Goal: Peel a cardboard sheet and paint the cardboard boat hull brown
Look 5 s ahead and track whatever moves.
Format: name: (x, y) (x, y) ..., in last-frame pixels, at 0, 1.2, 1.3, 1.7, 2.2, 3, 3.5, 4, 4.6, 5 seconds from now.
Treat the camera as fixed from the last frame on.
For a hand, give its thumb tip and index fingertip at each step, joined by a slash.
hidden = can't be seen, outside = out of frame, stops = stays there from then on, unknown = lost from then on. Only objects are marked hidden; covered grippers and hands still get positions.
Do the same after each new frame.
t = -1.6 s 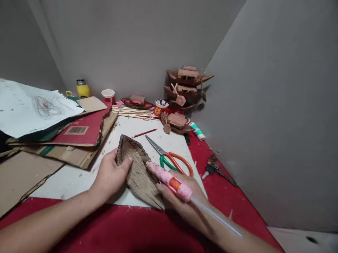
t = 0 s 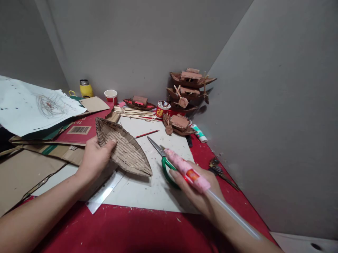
cardboard boat hull: (123, 148) (152, 195) (151, 191) (151, 185) (148, 207) (147, 221) (142, 221) (161, 161) (148, 164) (168, 222)
pink hot glue gun: (187, 172) (203, 161) stops
left hand: (119, 140)/(117, 139) (144, 178)/(149, 177) (144, 174)/(148, 172) (153, 173)/(150, 165) (149, 190)/(151, 188) (145, 209)/(148, 208) (142, 206)/(147, 206) (131, 143)/(135, 146) (131, 153)/(128, 148) (152, 186)/(148, 180)
right hand: (172, 171)/(169, 165) (154, 196)/(153, 197) (155, 194)/(152, 194) (155, 188)/(149, 184) (164, 176)/(163, 158) (169, 180)/(177, 193) (166, 190)/(156, 175) (186, 156)/(186, 150) (173, 167)/(174, 151) (157, 188)/(152, 179)

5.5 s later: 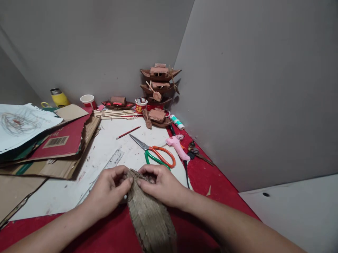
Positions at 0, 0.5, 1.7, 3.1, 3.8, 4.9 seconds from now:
cardboard boat hull: (149, 214) (150, 214) (147, 216) (140, 214) (138, 218) (119, 202)
pink hot glue gun: (177, 146) (177, 146) (177, 146) (177, 146) (177, 146) (188, 136)
left hand: (134, 179)/(132, 187) (136, 179)/(135, 184) (131, 179)/(136, 173) (136, 183)/(137, 190) (137, 185)/(138, 190) (119, 173)/(125, 169)
right hand: (140, 183)/(137, 184) (141, 179)/(137, 184) (142, 178)/(134, 183) (142, 175)/(141, 176) (144, 172)/(143, 181) (189, 141)/(190, 131)

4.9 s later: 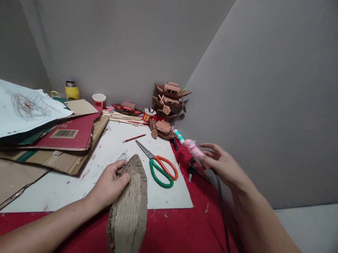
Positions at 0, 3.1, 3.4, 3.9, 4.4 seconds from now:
cardboard boat hull: (129, 205) (129, 204) (131, 206) (143, 220) (146, 227)
pink hot glue gun: (194, 150) hidden (166, 163) (169, 162) (169, 162)
left hand: (131, 175)/(136, 173) (137, 171)/(134, 180) (139, 171)/(135, 180) (149, 182)/(148, 190) (152, 187)/(149, 197)

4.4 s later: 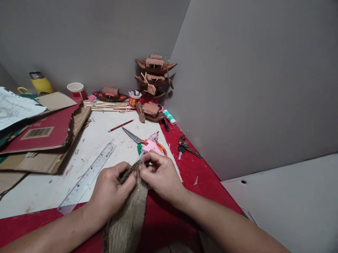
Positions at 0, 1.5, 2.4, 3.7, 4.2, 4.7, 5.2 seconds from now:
cardboard boat hull: (127, 212) (124, 205) (113, 164) (107, 207) (107, 213) (129, 169) (157, 140)
left hand: (134, 173)/(132, 183) (123, 160)/(123, 169) (94, 144)/(91, 147) (72, 194)/(71, 190) (75, 184)/(71, 185) (73, 187)/(81, 161) (71, 161)/(59, 178)
right hand: (140, 168)/(139, 167) (137, 173)/(133, 162) (165, 143)/(166, 163) (145, 164)/(142, 159) (142, 230)/(124, 229) (178, 152)/(164, 149) (200, 139)/(184, 134)

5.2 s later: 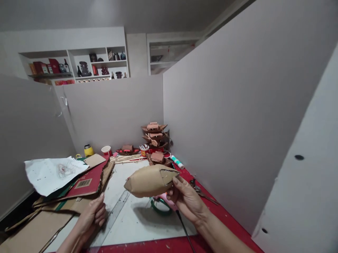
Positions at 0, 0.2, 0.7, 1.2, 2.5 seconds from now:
cardboard boat hull: (151, 181) (146, 187) (130, 213) (128, 203) (120, 197)
pink hot glue gun: (168, 201) (168, 201) (168, 201) (168, 201) (180, 188)
left hand: (107, 197)/(98, 211) (107, 201)/(108, 199) (108, 200)/(115, 193) (116, 209)/(115, 196) (116, 209)/(110, 195)
right hand: (172, 179)/(168, 176) (164, 194)/(159, 188) (154, 225)/(145, 220) (154, 210)/(146, 201) (185, 193)/(185, 191)

